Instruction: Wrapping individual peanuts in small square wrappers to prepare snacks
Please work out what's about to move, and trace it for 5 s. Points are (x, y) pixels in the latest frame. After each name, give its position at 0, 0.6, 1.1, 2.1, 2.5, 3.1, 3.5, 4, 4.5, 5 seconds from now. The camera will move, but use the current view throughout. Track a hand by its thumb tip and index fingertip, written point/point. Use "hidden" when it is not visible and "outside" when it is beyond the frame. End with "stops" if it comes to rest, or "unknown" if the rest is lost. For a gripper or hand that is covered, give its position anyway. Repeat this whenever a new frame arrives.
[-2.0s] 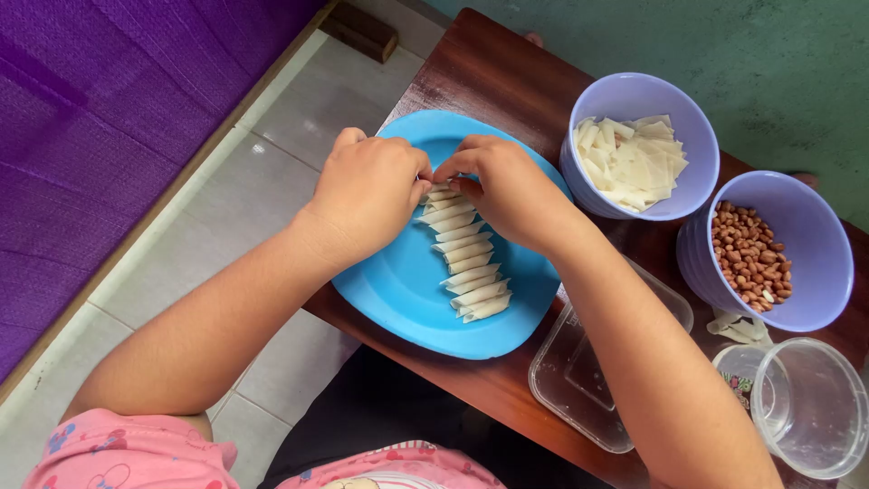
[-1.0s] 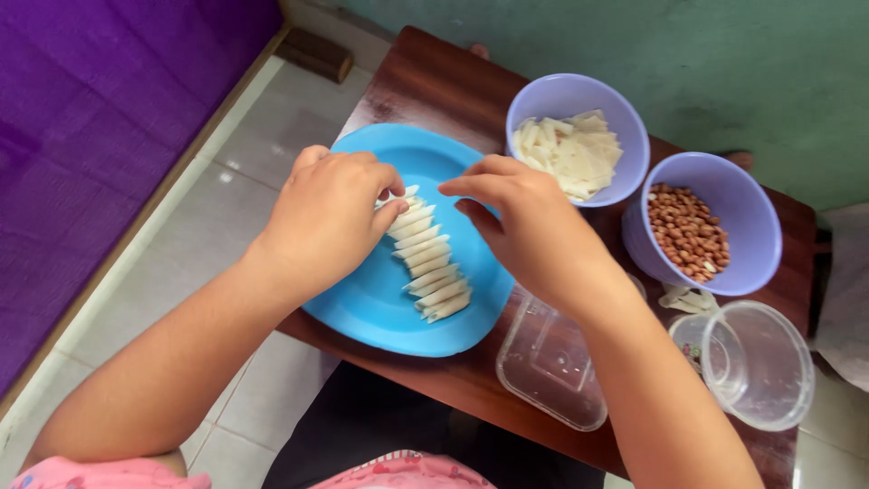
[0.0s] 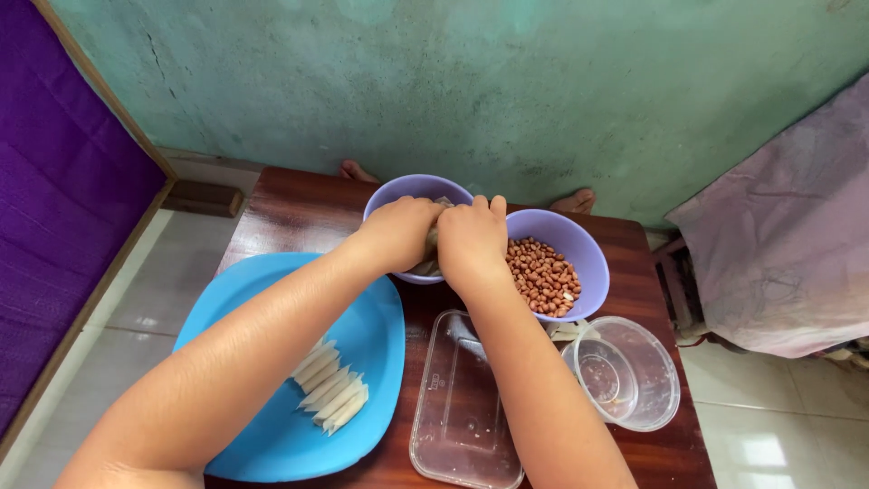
small square white wrapper: hidden hidden hidden (430, 228) (424, 227) (459, 312) (483, 438) (471, 425) (474, 420) (477, 415)
left hand: (427, 241)/(437, 229) (427, 244)/(422, 241) (431, 244)/(424, 240) (417, 230)/(431, 220) (408, 226)/(419, 218) (455, 325)/(469, 304) (473, 446)/(494, 420) (468, 474)/(473, 447) (471, 473)/(479, 437) (473, 450)/(475, 425)
right hand: (458, 237)/(456, 236) (460, 237)/(454, 244) (448, 242)/(453, 239) (445, 217)/(448, 218) (436, 224)/(433, 220) (482, 303)/(466, 295) (502, 436)/(487, 418) (494, 440)/(489, 421) (493, 441)/(489, 432) (492, 443)/(491, 441)

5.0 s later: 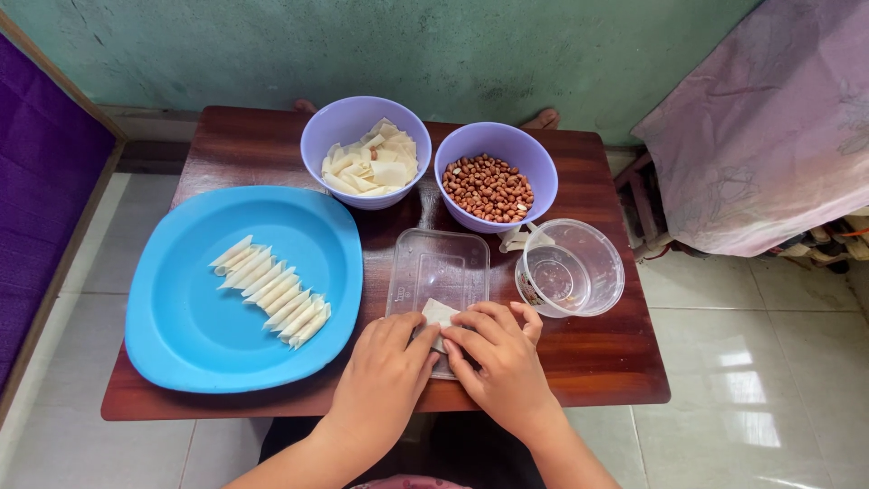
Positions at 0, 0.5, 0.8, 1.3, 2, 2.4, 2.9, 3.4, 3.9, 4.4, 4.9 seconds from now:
reddish-brown peanut: hidden hidden hidden hidden hidden hidden (499, 175) (456, 330) (447, 335) (441, 342) (439, 342)
left hand: (434, 349)/(434, 327) (434, 351)/(432, 328) (433, 350)/(444, 325) (460, 196)/(453, 199) (453, 186)/(465, 183) (457, 181)/(465, 184) (473, 175)/(468, 177) (444, 357)/(433, 354) (436, 353)/(434, 326) (433, 356)/(434, 328) (434, 356)/(434, 336)
right hand: (449, 339)/(447, 337) (450, 340)/(448, 338) (454, 340)/(454, 338) (516, 217)/(510, 212) (492, 206)/(489, 202) (493, 201)/(494, 195) (501, 187)/(500, 176) (458, 338)/(453, 320) (449, 342)/(444, 328) (442, 351)/(440, 336) (440, 351)/(438, 342)

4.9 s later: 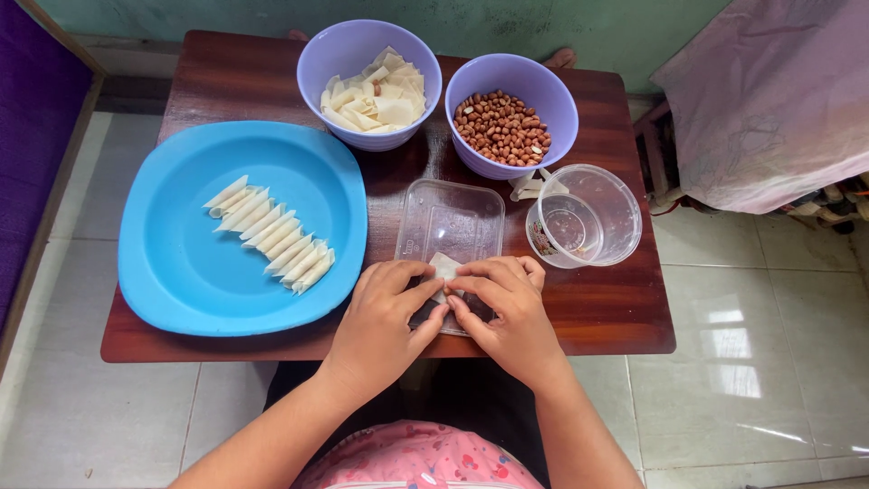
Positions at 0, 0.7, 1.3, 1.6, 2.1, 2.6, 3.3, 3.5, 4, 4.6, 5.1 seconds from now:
left hand: (442, 304)/(442, 283) (442, 304)/(444, 282) (444, 296)/(441, 289) (445, 298)/(442, 291) (436, 296)/(443, 283) (441, 298)/(442, 278) (435, 299)/(439, 293) (434, 301)/(434, 301) (436, 298)/(438, 288) stops

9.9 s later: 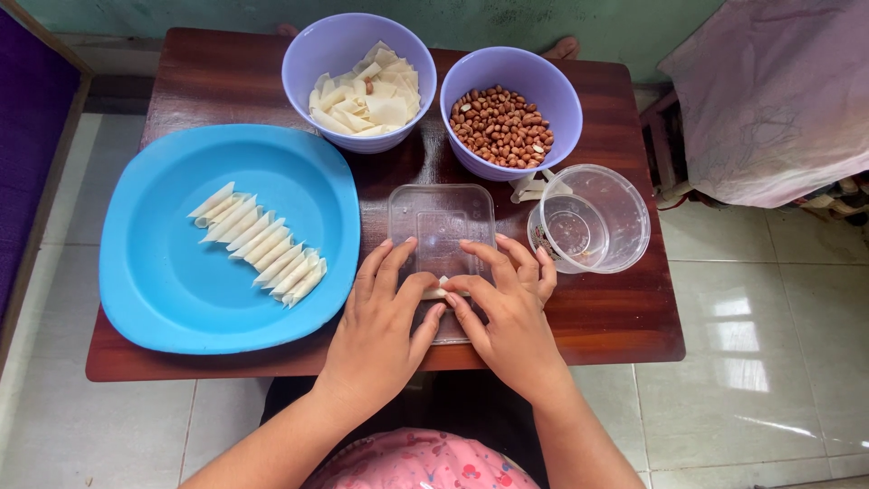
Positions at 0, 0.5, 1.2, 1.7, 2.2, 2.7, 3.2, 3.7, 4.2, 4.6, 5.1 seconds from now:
right hand: (451, 297)/(447, 292) (446, 304)/(448, 298) (452, 302)/(464, 299) (452, 304)/(461, 303) (539, 291)/(539, 271) (562, 249)/(569, 266) (544, 299)/(525, 277) (476, 297)/(446, 292) (479, 297)/(452, 287) (449, 306)/(449, 291) (446, 305)/(447, 302)

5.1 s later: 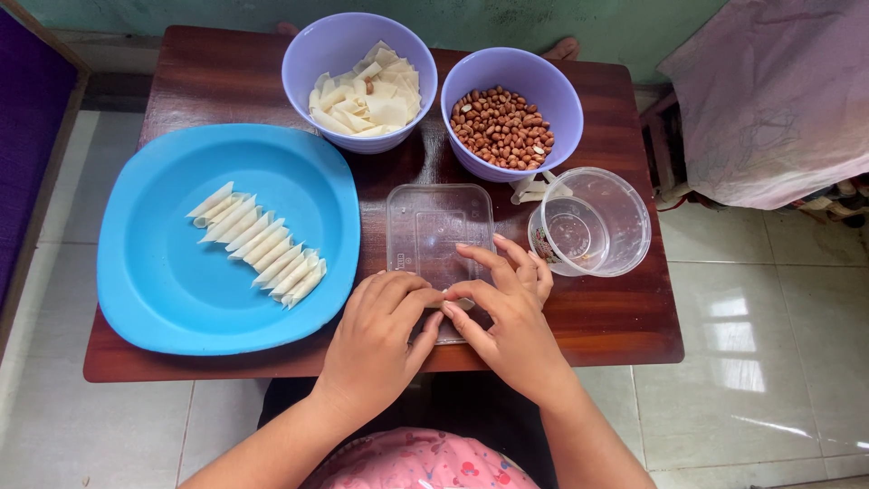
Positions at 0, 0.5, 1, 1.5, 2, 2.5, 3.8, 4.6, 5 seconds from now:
right hand: (446, 307)/(447, 303) (449, 309)/(447, 301) (451, 303)/(448, 300) (447, 304)/(448, 299) (448, 304)/(445, 292) (445, 306)/(443, 298) (447, 317)/(443, 289) (454, 326)/(450, 310) (453, 323)/(451, 315)

